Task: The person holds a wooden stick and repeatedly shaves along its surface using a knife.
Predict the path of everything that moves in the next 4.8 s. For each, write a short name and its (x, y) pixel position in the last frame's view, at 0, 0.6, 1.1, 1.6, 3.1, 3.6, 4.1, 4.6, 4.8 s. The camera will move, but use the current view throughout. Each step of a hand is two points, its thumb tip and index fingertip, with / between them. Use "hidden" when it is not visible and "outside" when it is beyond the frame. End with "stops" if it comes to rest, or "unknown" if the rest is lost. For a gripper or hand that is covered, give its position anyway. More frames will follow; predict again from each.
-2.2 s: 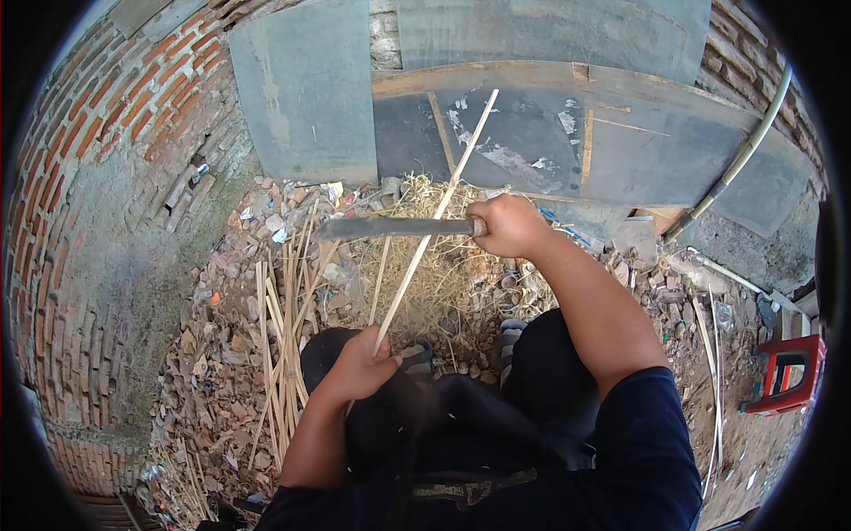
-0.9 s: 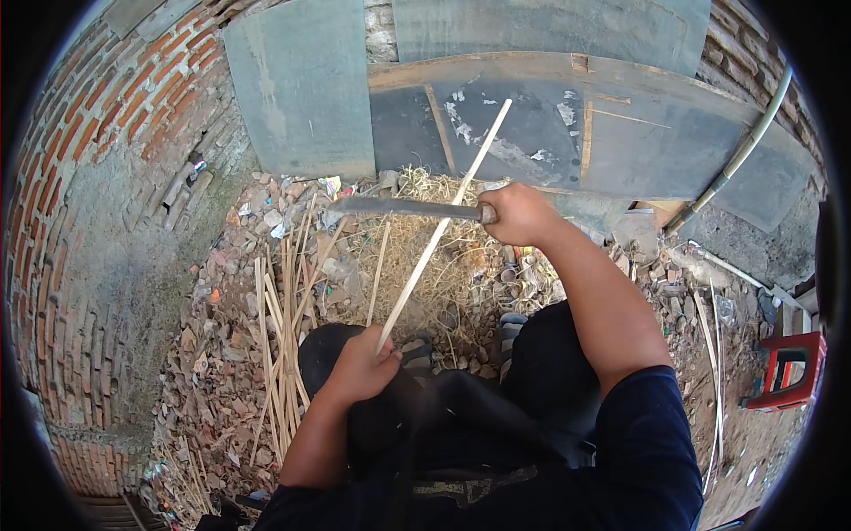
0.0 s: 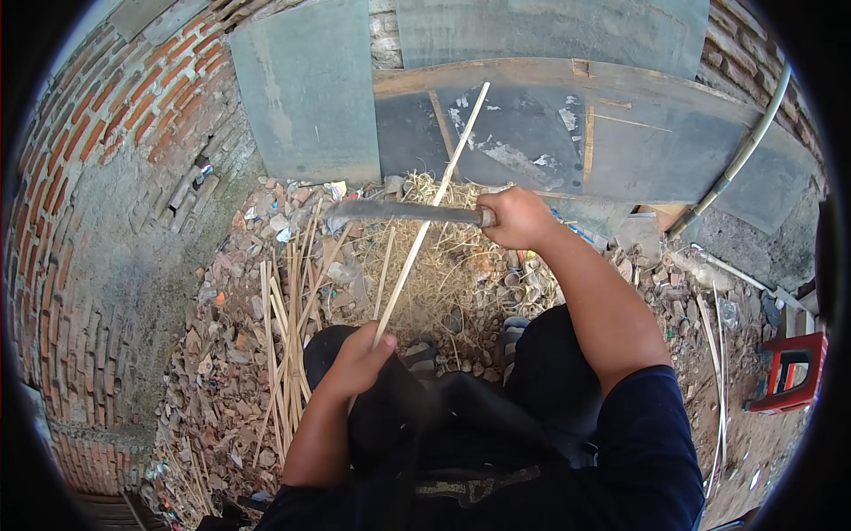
thin bamboo stick: (423, 231) (431, 241) (440, 235) (435, 240) (395, 269) (394, 274) (396, 285) (404, 279) (398, 274)
long knife with wooden handle: (418, 212) (410, 241) (412, 183) (441, 115) (380, 271) (368, 300) (385, 276) (396, 241) (374, 291)
left hand: (399, 343)/(384, 345) (407, 360)/(384, 357) (385, 355)/(379, 370) (375, 361)/(366, 359) (340, 428)/(337, 442) stops
right hand: (490, 229)/(484, 216) (488, 235)/(483, 226) (460, 228)/(464, 211) (460, 219)/(464, 216) (455, 278)/(451, 267) (440, 284)/(432, 274) (458, 279)/(452, 270) (463, 255)/(460, 244) (447, 281)/(440, 269)

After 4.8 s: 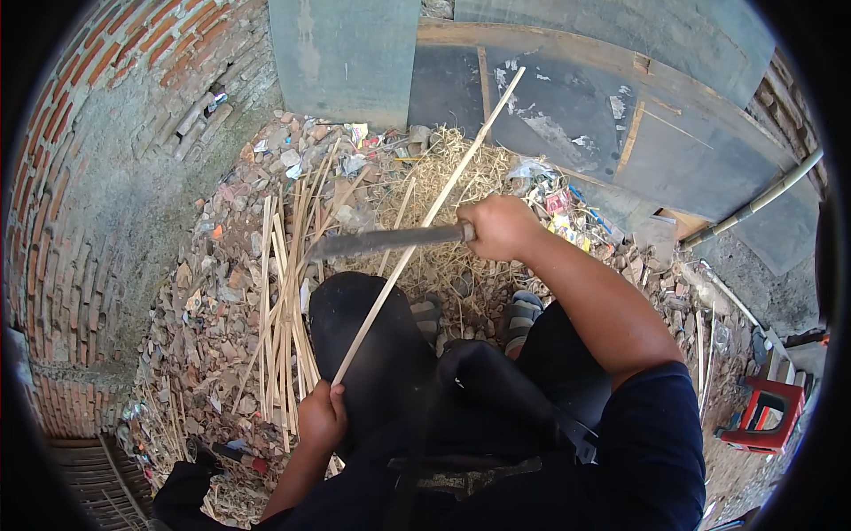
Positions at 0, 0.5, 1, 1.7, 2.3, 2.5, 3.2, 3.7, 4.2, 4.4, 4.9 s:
thin bamboo stick: (424, 226) (434, 235) (422, 221) (416, 218) (424, 221) (419, 217) (423, 223) (420, 226) (420, 240) (416, 253) (410, 238)
long knife with wooden handle: (398, 239) (436, 183) (408, 204) (460, 147) (441, 177) (415, 207) (434, 188) (423, 205) (465, 148) (473, 145) (442, 187)
left hand: (340, 386)/(332, 399) (340, 377)/(331, 391) (339, 377)/(330, 392) (336, 373)/(329, 391) (337, 377)/(330, 391) (337, 377)/(331, 392) (333, 374)/(326, 390) (331, 372)/(324, 388) (332, 394)/(314, 396) (318, 399)/(301, 400) (314, 408)/(309, 419)
right hand: (478, 242)/(472, 228) (502, 215)/(497, 202) (483, 229)/(481, 219) (514, 199)/(512, 190) (505, 213)/(500, 202) (493, 226)/(486, 214) (503, 215)/(502, 206) (499, 228)/(492, 217) (523, 197)/(527, 181) (522, 190)/(533, 180) (514, 215)/(515, 198)

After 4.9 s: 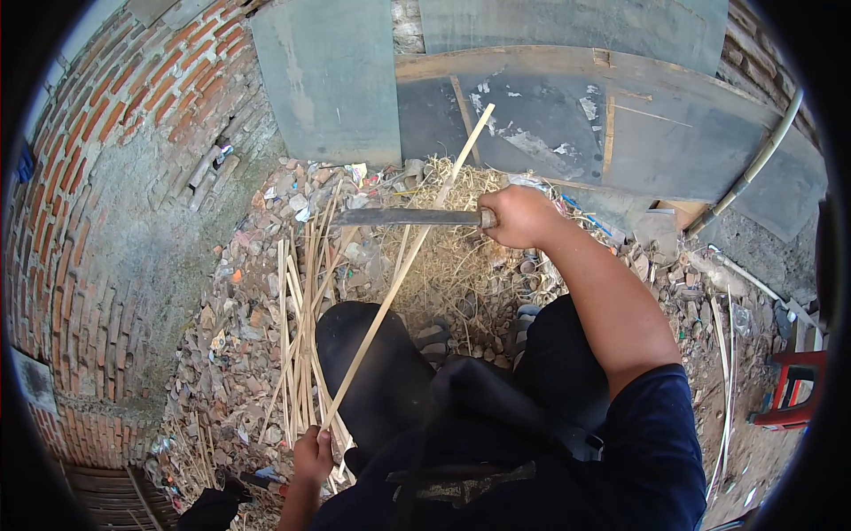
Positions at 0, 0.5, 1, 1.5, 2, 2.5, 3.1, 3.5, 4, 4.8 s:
thin bamboo stick: (404, 267) (400, 254) (409, 263) (416, 272) (420, 266) (418, 269) (365, 221) (415, 213) (417, 198) (409, 253)
long knife with wooden handle: (419, 216) (417, 213) (441, 181) (457, 176) (461, 167) (466, 155) (448, 151) (387, 247) (400, 207) (394, 264)
left hand: (327, 429)/(325, 441) (331, 431)/(329, 441) (321, 427)/(317, 435) (323, 426)/(317, 433) (325, 425)/(320, 433) (319, 428)/(314, 434) (312, 423)/(315, 438) (337, 372)/(338, 386) (357, 329)/(355, 337) (349, 405)/(348, 418)
right hand: (489, 232)/(489, 215) (486, 226)/(493, 210) (495, 214)/(502, 200) (510, 212)/(514, 201) (510, 206)/(518, 195) (513, 199)/(521, 183) (501, 196)/(510, 182) (465, 247)/(463, 231) (464, 231)/(470, 218) (464, 267)/(458, 254)

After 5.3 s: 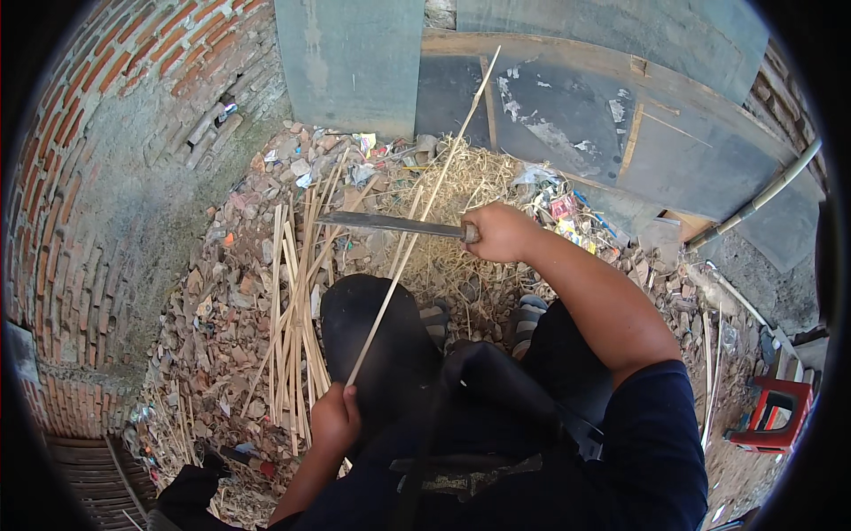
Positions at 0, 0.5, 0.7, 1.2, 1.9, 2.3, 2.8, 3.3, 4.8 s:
thin bamboo stick: (420, 223) (426, 225) (430, 230) (427, 220) (428, 214) (435, 221) stops
long knife with wooden handle: (403, 224) (392, 259) (413, 225) (410, 216) (405, 245) (410, 221) (398, 255) (399, 261) (400, 251)
right hand: (473, 248)/(470, 239) (469, 254)/(465, 243) (485, 238)/(481, 230) (489, 234)/(482, 224) (487, 236)/(481, 224) (486, 236)/(486, 225) (480, 251)/(475, 240) (479, 243)/(472, 236) (476, 243)/(471, 234)

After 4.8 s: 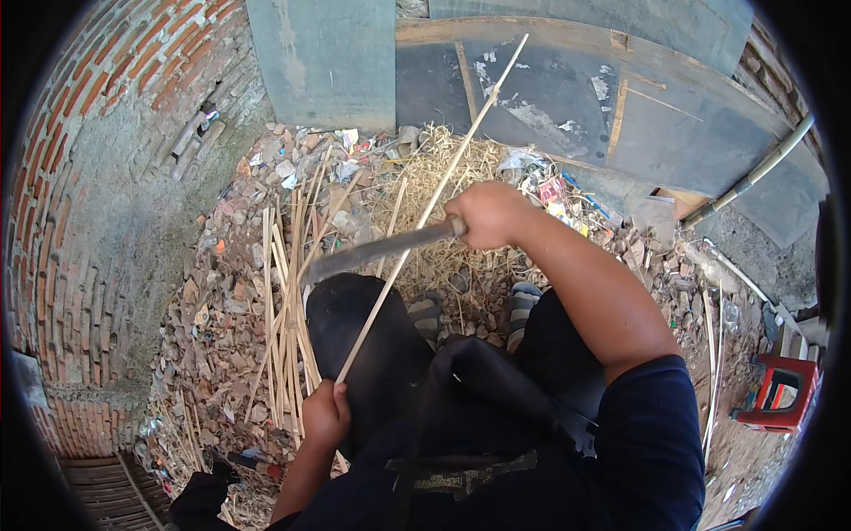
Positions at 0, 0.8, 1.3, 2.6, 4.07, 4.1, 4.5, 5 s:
thin bamboo stick: (427, 214) (432, 210) (434, 213) (427, 222) (424, 222) (424, 224) (429, 232) (429, 238)
long knife with wooden handle: (390, 246) (452, 158) (479, 120) (398, 246) (443, 162) (436, 168) (468, 146) (460, 150)
right hand: (467, 234)/(462, 225) (510, 195)/(511, 188) (522, 175)/(530, 161) (484, 241)/(474, 229) (505, 203)/(499, 196) (509, 200)/(501, 192) (519, 184)/(513, 178) (514, 190)/(510, 185)

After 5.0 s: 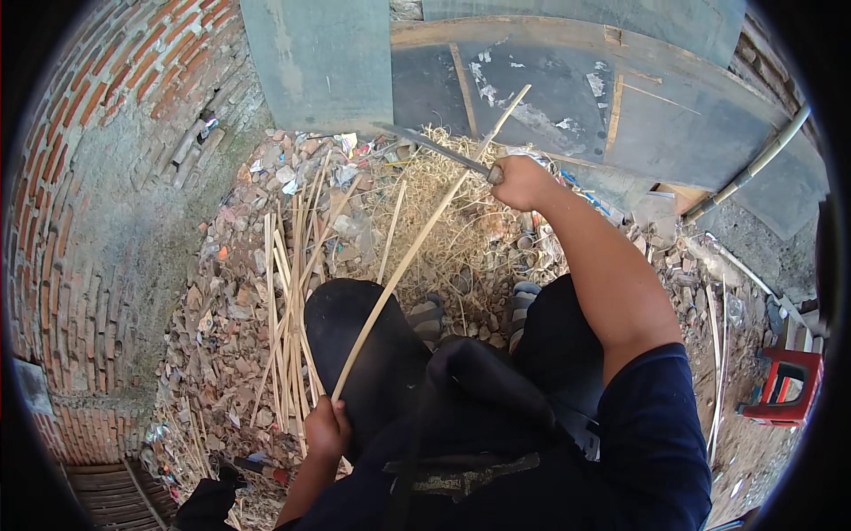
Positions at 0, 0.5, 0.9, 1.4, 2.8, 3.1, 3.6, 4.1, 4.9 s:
thin bamboo stick: (419, 240) (422, 236) (417, 232) (414, 220) (416, 225) (410, 220) (416, 233) (421, 231) (422, 229)
long knife with wooden handle: (444, 151) (435, 155) (415, 167) (383, 226) (388, 208) (375, 209) (424, 166) (434, 163) (446, 145)
right hand: (500, 188)/(496, 183) (494, 190)/(493, 184) (483, 200)/(481, 192) (464, 233)/(461, 222) (472, 218)/(466, 210) (460, 222)/(456, 213) (493, 197)/(488, 188) (502, 189)/(499, 183) (507, 186)/(501, 181)

